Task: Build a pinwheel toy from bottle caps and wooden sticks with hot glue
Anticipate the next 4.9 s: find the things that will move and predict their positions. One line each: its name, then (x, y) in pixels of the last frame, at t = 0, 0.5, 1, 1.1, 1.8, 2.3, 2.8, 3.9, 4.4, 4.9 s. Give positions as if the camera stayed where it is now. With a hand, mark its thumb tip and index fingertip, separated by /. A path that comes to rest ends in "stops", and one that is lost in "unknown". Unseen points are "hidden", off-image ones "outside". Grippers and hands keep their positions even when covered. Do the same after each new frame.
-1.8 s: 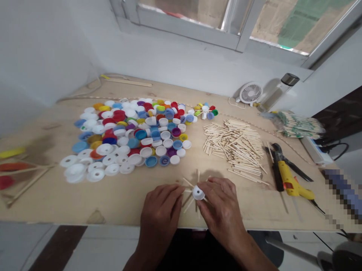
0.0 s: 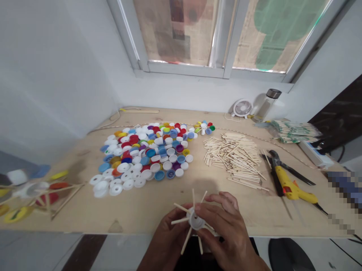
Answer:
wooden spoke wheel with white cap hub: (193, 215) (194, 216) (194, 215) (195, 215) (195, 213) (192, 206) hidden (195, 207) (196, 209) (205, 216)
white bottle cap with hole: (197, 219) (198, 219) (199, 218) (199, 217) (200, 214) (194, 207) hidden (196, 206) (199, 211) (210, 219)
thin wooden axle stick: hidden hidden hidden hidden hidden hidden hidden (228, 208) (218, 213) (222, 218)
left hand: (193, 219)/(195, 206) (194, 219)/(196, 206) (196, 218)/(197, 206) (196, 216)/(198, 204) (194, 217)/(195, 206) (189, 209)/(188, 200) unknown
right hand: (202, 226)/(194, 212) (202, 224)/(196, 210) (203, 223)/(197, 209) (202, 222)/(197, 208) (202, 222)/(198, 208) (238, 199)/(235, 186) (257, 187)/(257, 190) (241, 212)/(237, 214) (234, 217)/(230, 220) (234, 218)/(231, 226)

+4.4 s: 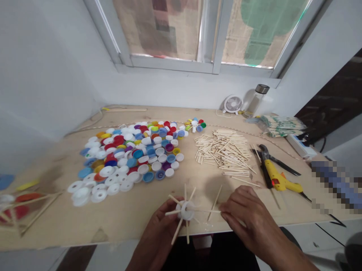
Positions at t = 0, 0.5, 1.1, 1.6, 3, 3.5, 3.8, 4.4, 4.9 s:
wooden spoke wheel with white cap hub: (185, 210) (195, 216) (199, 210) (197, 215) (182, 206) stops
white bottle cap with hole: (188, 211) (200, 218) (204, 211) (202, 216) (187, 205) stops
thin wooden axle stick: (208, 212) (212, 216) (208, 210) (206, 215) (191, 203) stops
thin wooden stick: (215, 202) (215, 202) (215, 202) (215, 202) (227, 180) hidden hidden hidden hidden
small bunch of wooden sticks: (238, 175) (238, 175) (238, 175) (238, 175) (234, 174) (233, 172) (229, 169) (234, 164) (238, 158)
left hand: (182, 212)/(182, 202) (193, 218)/(192, 208) (188, 212)/(191, 204) (189, 218)/(195, 216) (180, 208)/(177, 210) stops
right hand: (224, 213)/(220, 217) (224, 215)/(222, 224) (217, 211)/(216, 217) (215, 213)/(213, 218) (236, 183)/(236, 189) (240, 177)/(240, 182) (233, 173)/(233, 175) (237, 168)/(237, 172) (240, 164)/(238, 166)

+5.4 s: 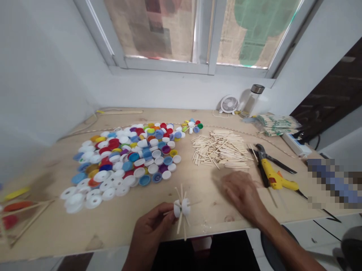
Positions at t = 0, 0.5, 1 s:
wooden spoke wheel with white cap hub: (181, 208) (186, 214) (186, 219)
white bottle cap with hole: (186, 206) (192, 214) (191, 217)
thin wooden axle stick: (189, 205) (197, 210) (196, 213)
left hand: (176, 212)/(177, 212) (181, 218)/(184, 217) (181, 223)/(189, 218)
right hand: (226, 184)/(222, 183) (206, 210)/(205, 216) (203, 213)/(205, 224)

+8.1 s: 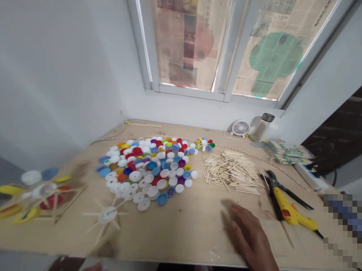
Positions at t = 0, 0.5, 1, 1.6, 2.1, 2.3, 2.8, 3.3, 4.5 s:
dark blue bottle cap: (171, 192) (171, 192) (171, 192) (171, 192) (171, 192) (171, 192) (171, 192) (169, 201) (193, 222)
right hand: (232, 227)/(230, 212) (215, 232)/(212, 218) (213, 233)/(210, 220) (213, 233)/(209, 220) (213, 235)/(210, 220) (212, 237)/(210, 220) (207, 230)/(204, 216) (173, 208)/(171, 202) (192, 230)/(190, 219)

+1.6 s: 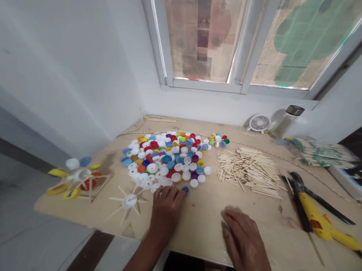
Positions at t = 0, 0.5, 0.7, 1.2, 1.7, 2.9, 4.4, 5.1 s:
wooden spoke wheel with white cap hub: (130, 202) (130, 202) (130, 202) (130, 202) (130, 202) (132, 196) (192, 212) (192, 215)
white bottle cap with hole: (130, 200) (130, 200) (130, 200) (130, 200) (130, 200) (132, 194) (192, 207) (192, 208)
dark blue bottle cap: (184, 190) (184, 190) (184, 190) (184, 190) (182, 195) (205, 218) (208, 213) (208, 213)
left hand: (180, 195)/(185, 195) (181, 197)/(186, 197) (173, 206)/(181, 203) (125, 247)/(132, 239) unknown
right hand: (226, 232)/(222, 218) (226, 233)/(223, 218) (225, 235)/(222, 217) (220, 228)/(217, 213) (186, 201)/(184, 195) (204, 225)/(202, 214) (222, 224)/(218, 208) (328, 232)/(318, 213)

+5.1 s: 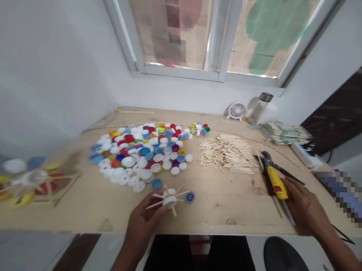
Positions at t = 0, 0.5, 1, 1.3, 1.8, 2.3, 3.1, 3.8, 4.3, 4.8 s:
yellow hot glue gun: (278, 185) (252, 195) (189, 221) (190, 220) (194, 216) (195, 217) (199, 215) (201, 214) (215, 210) (280, 188)

